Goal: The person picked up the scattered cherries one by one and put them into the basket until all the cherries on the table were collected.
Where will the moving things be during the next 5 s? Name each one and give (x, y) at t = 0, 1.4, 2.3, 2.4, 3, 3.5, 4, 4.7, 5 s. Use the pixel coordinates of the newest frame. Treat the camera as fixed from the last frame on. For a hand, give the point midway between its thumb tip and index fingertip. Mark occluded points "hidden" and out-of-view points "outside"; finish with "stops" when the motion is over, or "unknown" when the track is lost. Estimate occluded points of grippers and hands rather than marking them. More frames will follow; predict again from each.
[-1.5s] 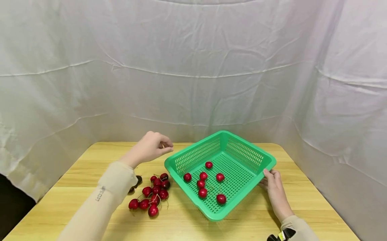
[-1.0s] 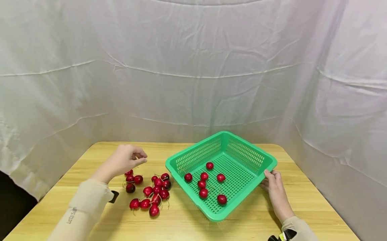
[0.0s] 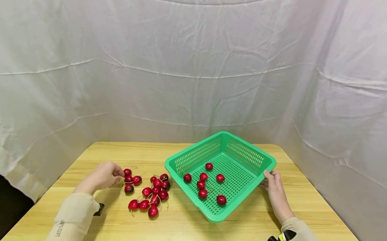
pair of red cherries: (133, 185) (132, 186) (130, 186) (130, 185) (129, 178) (130, 176) (133, 171) (148, 159) (160, 149)
left hand: (123, 179) (123, 184) (121, 184) (121, 184) (118, 180) (119, 177) (123, 173) (138, 160) (150, 151)

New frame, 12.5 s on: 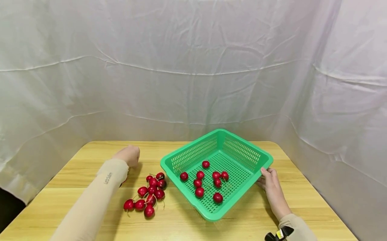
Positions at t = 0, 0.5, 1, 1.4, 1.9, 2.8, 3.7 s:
single red cherry: hidden hidden hidden (126, 173) (127, 172) (132, 167) (146, 149)
left hand: (134, 162) (133, 162) (133, 163) (133, 165) (131, 163) (134, 155) (144, 147)

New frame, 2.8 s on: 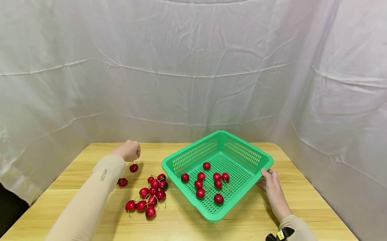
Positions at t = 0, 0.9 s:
single red cherry: (134, 168) (147, 150)
left hand: (135, 157) (146, 148)

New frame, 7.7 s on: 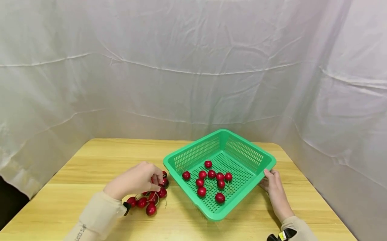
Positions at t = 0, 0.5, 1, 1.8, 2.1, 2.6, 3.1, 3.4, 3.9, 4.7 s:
pair of red cherries: (146, 206) (146, 206) (146, 206) (148, 206) (150, 206) (150, 204) (153, 202) (154, 201) (155, 199) (159, 199)
left hand: (161, 189) (160, 193) (156, 196) (156, 195) (156, 195) (156, 193) (157, 192) (157, 190) stops

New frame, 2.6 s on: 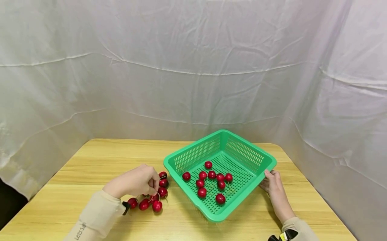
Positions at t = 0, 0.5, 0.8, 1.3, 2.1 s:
pair of red cherries: (151, 206) (154, 203) (155, 202) (155, 200) (159, 200)

